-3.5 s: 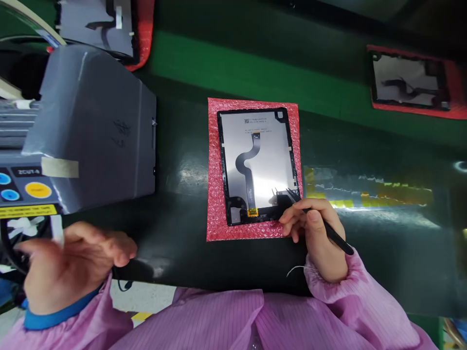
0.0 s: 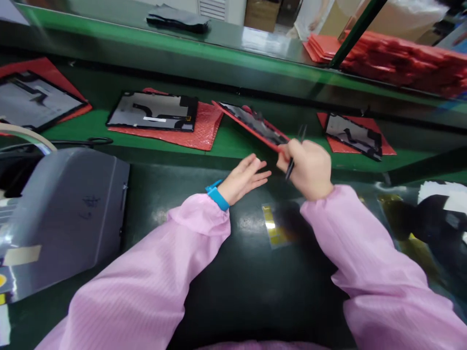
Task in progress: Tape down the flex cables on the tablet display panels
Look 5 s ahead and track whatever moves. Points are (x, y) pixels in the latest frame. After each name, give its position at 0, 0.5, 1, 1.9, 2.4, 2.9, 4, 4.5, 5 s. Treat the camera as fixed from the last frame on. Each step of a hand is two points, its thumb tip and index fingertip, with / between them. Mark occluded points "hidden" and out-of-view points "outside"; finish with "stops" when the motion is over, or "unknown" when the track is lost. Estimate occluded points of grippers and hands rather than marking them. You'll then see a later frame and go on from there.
tablet display panel: (252, 123) (223, 197) (210, 212) stops
red bubble wrap sleeve: (252, 128) (228, 209) (215, 222) stops
black tweezers: (294, 157) (320, 238) (304, 227) (246, 268) (241, 269) (244, 271) (261, 277) (220, 220) (210, 203)
white tape strip: hidden hidden hidden hidden hidden hidden (37, 324) (212, 227) (205, 221)
small yellow tape piece: hidden hidden (275, 223) (212, 256) stops
left hand: (263, 160)/(272, 161) (204, 216)/(208, 195) (197, 258)/(182, 218) (193, 269)/(211, 251) (194, 268)/(211, 249) (193, 271)/(214, 258) (24, 336)/outside (193, 261)/(212, 253) (178, 241)/(191, 237)
right hand: (281, 156)/(284, 161) (306, 223)/(304, 225) (279, 219)/(289, 225) (222, 257)/(233, 267) (219, 256)/(230, 267) (220, 258)/(231, 269) (244, 259)/(240, 267) (179, 240)/(210, 226) (181, 218)/(206, 206)

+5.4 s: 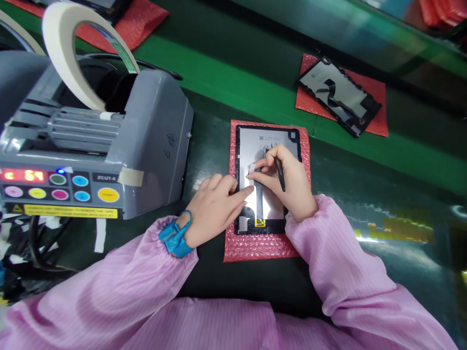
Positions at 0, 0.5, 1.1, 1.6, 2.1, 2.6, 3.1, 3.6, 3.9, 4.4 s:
tablet display panel: (269, 179) (272, 177) (239, 81) (223, 78) stops
tablet display panel: (339, 95) (337, 82) (319, 80) (316, 67) (351, 106) (353, 179) (301, 204) (274, 201) (290, 205) (282, 201)
red bubble wrap sleeve: (268, 191) (274, 190) (251, 92) (241, 85) stops
red bubble wrap sleeve: (341, 95) (341, 95) (334, 77) (330, 66) (369, 103) (349, 200) (301, 219) (272, 212) (289, 213) (280, 205)
black tweezers: (279, 169) (338, 124) (343, 113) (327, 117) (345, 142) (414, 196) (350, 231) (389, 238) (379, 245) (377, 244)
white tape strip: (251, 183) (225, 89) stops
left hand: (242, 200)/(252, 189) (257, 240)/(281, 218) (277, 114)/(274, 82) (326, 145)/(328, 133) (325, 108)/(337, 116) (333, 163)/(336, 169) (285, 181)/(286, 174) (260, 183)/(249, 160) (264, 220)/(286, 191) (256, 254)/(279, 233)
right hand: (247, 174)/(271, 167) (333, 129)/(330, 120) (348, 109)/(338, 105) (332, 106)/(316, 106) (351, 140)/(335, 141) (394, 189)/(404, 190) (344, 218)/(348, 220) (371, 222)/(369, 230) (354, 224)/(359, 233) (353, 224)/(360, 234)

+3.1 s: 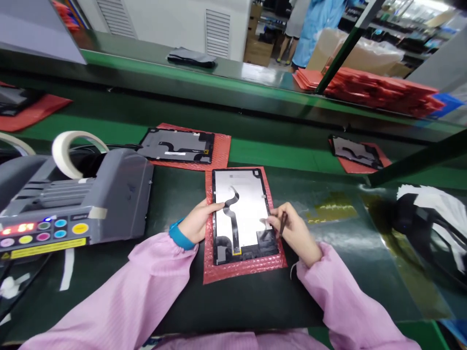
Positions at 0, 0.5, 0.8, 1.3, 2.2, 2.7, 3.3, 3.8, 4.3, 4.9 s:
tablet display panel: (243, 214) (226, 218) stops
red bubble wrap sleeve: (244, 225) (228, 227) (230, 221) (226, 218) stops
black tweezers: (282, 224) (311, 221) (308, 229) (306, 229) (265, 258) (261, 260) (259, 261) (266, 250) (274, 256) (250, 214)
white tape strip: hidden hidden hidden hidden hidden hidden hidden hidden (78, 263) (231, 219)
small yellow tape piece: hidden hidden (278, 223) (278, 222) (228, 255) stops
left hand: (227, 200)/(231, 195) (209, 206)/(202, 192) (217, 234)/(215, 204) (221, 271)/(234, 244) (218, 265)/(229, 246) (216, 265)/(229, 246) (211, 266)/(229, 262) (218, 272)/(231, 253) (92, 273)/(130, 268) (226, 272)/(244, 255)
right hand: (272, 214)/(282, 217) (295, 213)/(302, 220) (288, 219)/(297, 226) (287, 218)/(298, 226) (244, 253)/(256, 260) (240, 253)/(251, 262) (238, 253)/(249, 262) (255, 243)/(263, 251) (264, 243)/(258, 251) (220, 227)/(243, 220)

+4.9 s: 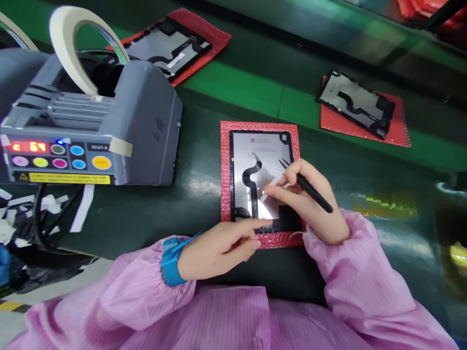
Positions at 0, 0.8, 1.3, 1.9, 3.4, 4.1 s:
tablet display panel: (264, 182) (264, 182) (266, 182) (256, 114) (182, 50) (182, 50)
tablet display panel: (355, 103) (355, 103) (355, 103) (332, 70) (287, 192) (276, 173)
red bubble wrap sleeve: (262, 185) (262, 185) (267, 187) (261, 120) (193, 58) (193, 58)
red bubble wrap sleeve: (364, 112) (364, 112) (364, 112) (336, 85) (280, 169) (273, 171)
black tweezers: (306, 187) (269, 174) (309, 123) (346, 111) (350, 196) (319, 159)
white tape strip: (271, 187) (244, 187) (192, 50) stops
left hand: (261, 244)/(282, 230) (248, 221)/(253, 211) (240, 239)/(261, 220) (261, 159)/(272, 139) (262, 184)/(266, 178) (241, 128)/(260, 146)
right hand: (262, 194)/(290, 191) (241, 178)/(262, 173) (296, 123)/(305, 116) (344, 106)/(344, 108) (333, 183)/(346, 188) (293, 160)/(312, 160)

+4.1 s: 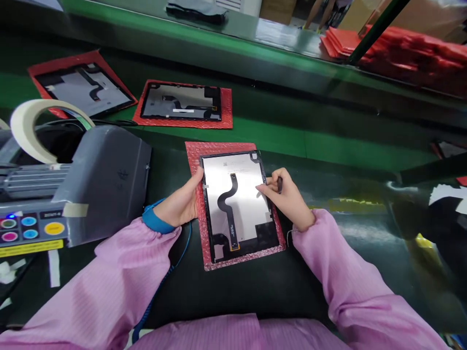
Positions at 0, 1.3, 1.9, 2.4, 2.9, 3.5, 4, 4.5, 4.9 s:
red bubble wrap sleeve: (233, 205) (230, 194) stops
black tweezers: (279, 184) (300, 221) (304, 234) (315, 195) (308, 207) (273, 251) (272, 255) (273, 255) (286, 250)
small yellow tape piece: hidden hidden hidden (289, 201) (277, 196) (239, 242) stops
left hand: (205, 167)/(229, 178) (229, 263)/(236, 220) (223, 256)/(242, 239) (223, 254)/(243, 237) (224, 255)/(243, 238) (223, 255)/(238, 239) (224, 253)/(238, 239) (225, 255)/(239, 245) (232, 258)/(245, 242)
right hand: (256, 188)/(274, 185) (283, 208)/(289, 217) (284, 218)/(289, 225) (297, 183)/(305, 190) (291, 195)/(298, 204) (257, 241)/(262, 251) (252, 244)/(259, 252) (252, 245)/(258, 252) (272, 236)/(274, 247)

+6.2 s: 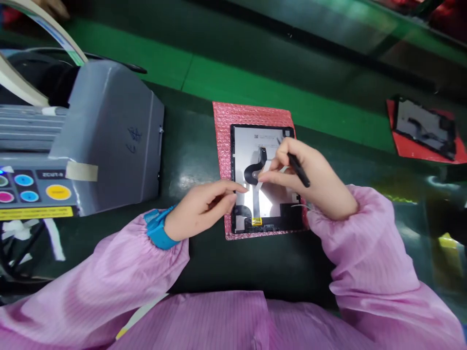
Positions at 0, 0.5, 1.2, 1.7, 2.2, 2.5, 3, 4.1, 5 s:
tablet display panel: (266, 179) (266, 179) (289, 117) (236, 18) stops
tablet display panel: (425, 127) (425, 127) (425, 127) (398, 107) (339, 127) (296, 155) (294, 179) (284, 176) (284, 176)
red bubble wrap sleeve: (258, 170) (258, 170) (277, 111) (225, 24) stops
red bubble wrap sleeve: (425, 132) (425, 132) (425, 132) (398, 114) (334, 136) (293, 164) (289, 186) (275, 180) (275, 180)
black tweezers: (294, 163) (268, 161) (390, 189) (418, 129) (375, 168) (383, 198) (376, 181) (345, 221) (312, 244)
white tape strip: (257, 188) (246, 184) (226, 37) stops
small yellow tape piece: hidden hidden hidden hidden hidden hidden hidden (304, 194) (272, 219)
left hand: (235, 199)/(247, 195) (234, 199)/(244, 190) (269, 170)/(286, 152) (315, 114)/(323, 100) (327, 131)/(314, 114) (277, 161)/(271, 137) (253, 190)/(254, 145) (273, 233)/(284, 189) (258, 222)/(282, 215)
right hand: (254, 181)/(288, 172) (236, 173)/(263, 160) (371, 183)/(382, 176) (402, 145)/(405, 141) (349, 160)/(373, 160) (361, 189)/(370, 185) (372, 167)/(353, 157) (326, 203)/(332, 216) (283, 233)/(295, 236)

